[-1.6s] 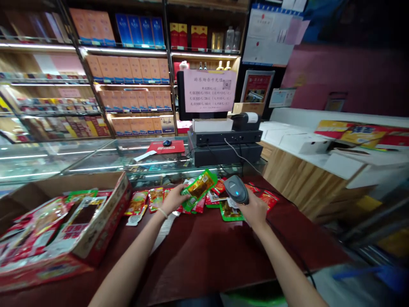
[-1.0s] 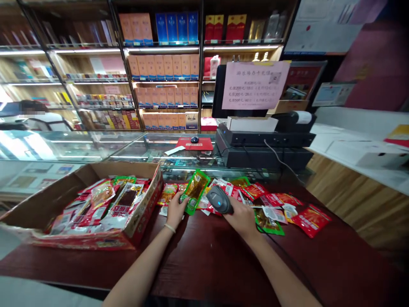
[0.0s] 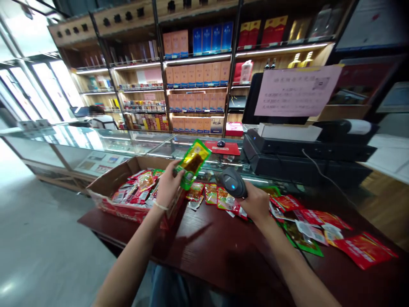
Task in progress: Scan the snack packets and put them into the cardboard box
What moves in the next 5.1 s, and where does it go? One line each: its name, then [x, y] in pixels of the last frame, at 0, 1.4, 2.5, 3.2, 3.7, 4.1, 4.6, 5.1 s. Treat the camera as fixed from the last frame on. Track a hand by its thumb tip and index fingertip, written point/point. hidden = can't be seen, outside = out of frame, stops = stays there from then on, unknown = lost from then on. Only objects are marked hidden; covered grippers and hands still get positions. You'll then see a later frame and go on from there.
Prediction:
gray handheld barcode scanner: [234, 183] [271, 200] [246, 215] [230, 187] [196, 181] [227, 185] [259, 196] [255, 201]
large green snack packet: [192, 163] [161, 188] stops
long red snack packet: hidden [240, 200] [217, 190] [209, 169] [151, 184] stops
small yellow and white snack packet: hidden hidden [232, 209] [232, 209] [232, 209] [232, 209] [234, 199] [227, 198]
left hand: [182, 171]/[181, 161] [249, 211]/[240, 200] [222, 195]/[218, 191] [203, 174]/[202, 164] [146, 175]/[149, 171] [193, 179]/[196, 175] [236, 200]/[236, 193] [228, 195]/[224, 195]
right hand: [235, 191]/[239, 182] [275, 210]/[279, 201] [254, 222]/[252, 213] [235, 196]/[236, 186] [199, 190]/[202, 179] [231, 193]/[234, 185] [265, 205]/[267, 196] [261, 210]/[262, 201]

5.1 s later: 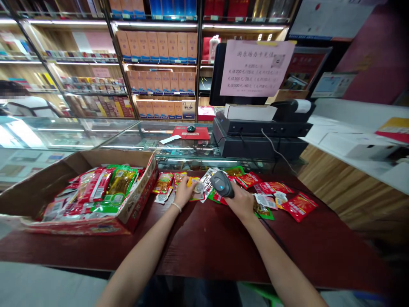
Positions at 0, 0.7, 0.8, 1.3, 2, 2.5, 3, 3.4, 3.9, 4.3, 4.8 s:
gray handheld barcode scanner: [222, 184] [210, 195] [210, 195] [211, 188] [144, 176] [187, 172] [214, 177] [212, 183] [211, 186] [202, 194] [203, 192]
small yellow and white snack packet: [196, 185] [190, 178] [190, 179] [189, 172] [119, 190] [50, 208] stops
small red-edged orange snack packet: [197, 195] [197, 195] [197, 195] [197, 195] [197, 195] [197, 195] [197, 195] [197, 195] [188, 179] stops
left hand: [197, 182]/[193, 183] [195, 182]/[192, 176] [196, 183]/[192, 175] [189, 171]/[185, 164] [72, 180]/[78, 168] [148, 177]/[154, 170] [195, 190]/[192, 178] [198, 198]/[190, 182] [186, 181]/[184, 176] [184, 179]/[183, 176] [181, 176]/[181, 175]
right hand: [227, 192]/[228, 183] [215, 202]/[215, 192] [216, 202]/[215, 192] [217, 194]/[216, 184] [148, 185]/[152, 171] [190, 181]/[194, 171] [220, 186]/[221, 176] [219, 191]/[218, 181] [218, 193]/[218, 183] [211, 200]/[208, 190] [212, 199]/[210, 189]

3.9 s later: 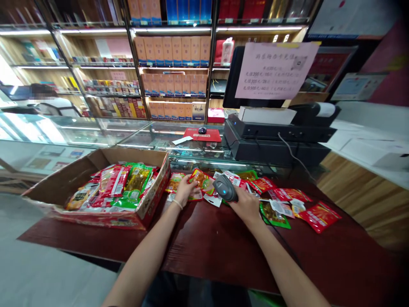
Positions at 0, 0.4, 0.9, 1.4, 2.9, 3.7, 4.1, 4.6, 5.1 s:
gray handheld barcode scanner: [224, 188] [215, 195] [216, 194] [222, 187] [217, 184] [219, 187] [217, 192] [216, 192] [205, 175]
small red-edged orange snack packet: [202, 180] [199, 179] [199, 179] [198, 178] [77, 189] [77, 189] [77, 189] [77, 189] hidden
small red-edged orange snack packet: [196, 194] [196, 194] [196, 194] [196, 194] [194, 185] [194, 178] [193, 178] [195, 181] [171, 160]
left hand: [199, 181]/[196, 176] [196, 179]/[195, 177] [194, 177]/[194, 176] [191, 170]/[194, 170] [196, 191]/[193, 183] [195, 181]/[189, 170] [194, 177]/[192, 174] [194, 178]/[194, 175] [164, 157]/[164, 149]
right hand: [231, 196]/[231, 186] [224, 202]/[221, 192] [225, 201]/[223, 191] [228, 194]/[227, 184] [222, 192]/[224, 183] [226, 196]/[226, 187] [224, 198]/[223, 189] [223, 199]/[221, 189] [208, 182]/[211, 171]

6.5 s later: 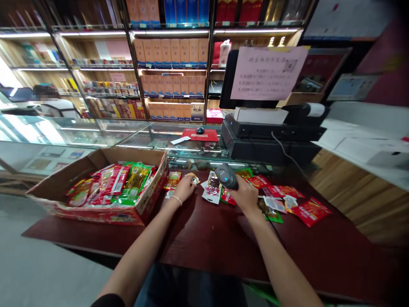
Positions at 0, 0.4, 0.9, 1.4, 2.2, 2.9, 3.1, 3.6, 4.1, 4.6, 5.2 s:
gray handheld barcode scanner: [226, 177] [221, 183] [222, 185] [221, 186] [221, 187] [210, 197] [211, 194] [204, 181] [191, 180] [211, 184] [212, 184]
small yellow and white snack packet: [194, 180] [195, 180] [194, 178] [189, 178] [189, 184] [190, 183] [188, 183] [124, 158] [76, 190] [76, 190] hidden
small red-edged orange snack packet: [171, 184] [171, 184] [171, 184] [171, 184] [171, 184] [171, 184] [171, 184] [171, 184] [171, 184] [174, 182] [190, 184]
left hand: [195, 184]/[198, 177] [195, 179]/[194, 172] [190, 179]/[187, 173] [184, 179]/[185, 179] [191, 179]/[191, 175] [188, 177]/[191, 173] [186, 175]/[189, 172] [117, 152]/[120, 154] [124, 167]/[131, 162] [179, 184]/[181, 177] [188, 191]/[192, 186]
right hand: [230, 185]/[233, 176] [227, 190]/[227, 180] [226, 192]/[228, 184] [223, 193]/[227, 185] [224, 194]/[226, 185] [217, 202]/[215, 193] [218, 200]/[217, 190] [208, 188]/[210, 178] [197, 187]/[198, 178] [214, 191]/[216, 182] [215, 192]/[217, 183]

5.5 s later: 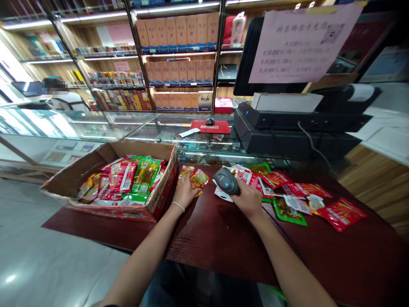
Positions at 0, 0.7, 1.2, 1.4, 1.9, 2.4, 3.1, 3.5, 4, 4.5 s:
gray handheld barcode scanner: [226, 181] [224, 184] [215, 195] [215, 195] [220, 187] [209, 178] [219, 181] [225, 184] [226, 186] [221, 190]
small red-edged orange snack packet: [199, 179] [192, 170] [190, 169] [191, 169] [194, 167] [122, 162] [89, 187] stops
small yellow and white snack packet: [194, 194] [194, 194] [194, 194] [194, 194] [194, 194] [194, 194] [194, 194] [195, 192] [202, 176] [200, 179]
left hand: [201, 190]/[193, 173] [196, 179]/[194, 172] [193, 175]/[193, 170] [192, 174]/[193, 170] [197, 174]/[197, 169] [113, 160]/[109, 150] [188, 184]/[194, 174] [196, 193]/[192, 187] [203, 173]/[202, 173] [201, 176]/[200, 177]
right hand: [231, 189]/[232, 180] [230, 191]/[230, 181] [222, 202]/[220, 189] [222, 202]/[220, 189] [228, 195]/[226, 184] [214, 186]/[215, 176] [225, 190]/[225, 179] [231, 194]/[231, 185] [233, 194]/[232, 184] [228, 198]/[227, 187]

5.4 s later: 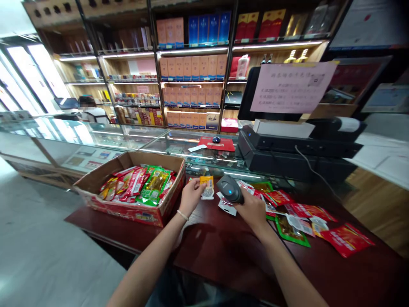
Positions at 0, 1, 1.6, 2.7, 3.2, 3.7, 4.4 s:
gray handheld barcode scanner: [229, 189] [214, 183] [231, 193] [229, 198] [230, 198] [230, 185] [208, 183]
small yellow and white snack packet: [206, 187] [120, 185] stops
small red-edged orange snack packet: [191, 186] [191, 186] [198, 186] [209, 188] [209, 188] [206, 176] [101, 192]
left hand: [208, 185]/[207, 183] [174, 179]/[179, 173] [206, 194]/[205, 187] [208, 192]/[205, 188] [208, 192]/[205, 188] [200, 182]/[201, 174] [148, 177]/[149, 169]
right hand: [234, 198]/[235, 187] [218, 192]/[222, 184] [236, 201]/[238, 192] [235, 207]/[235, 195] [235, 206]/[236, 196] [231, 195]/[236, 185] [211, 193]/[216, 185]

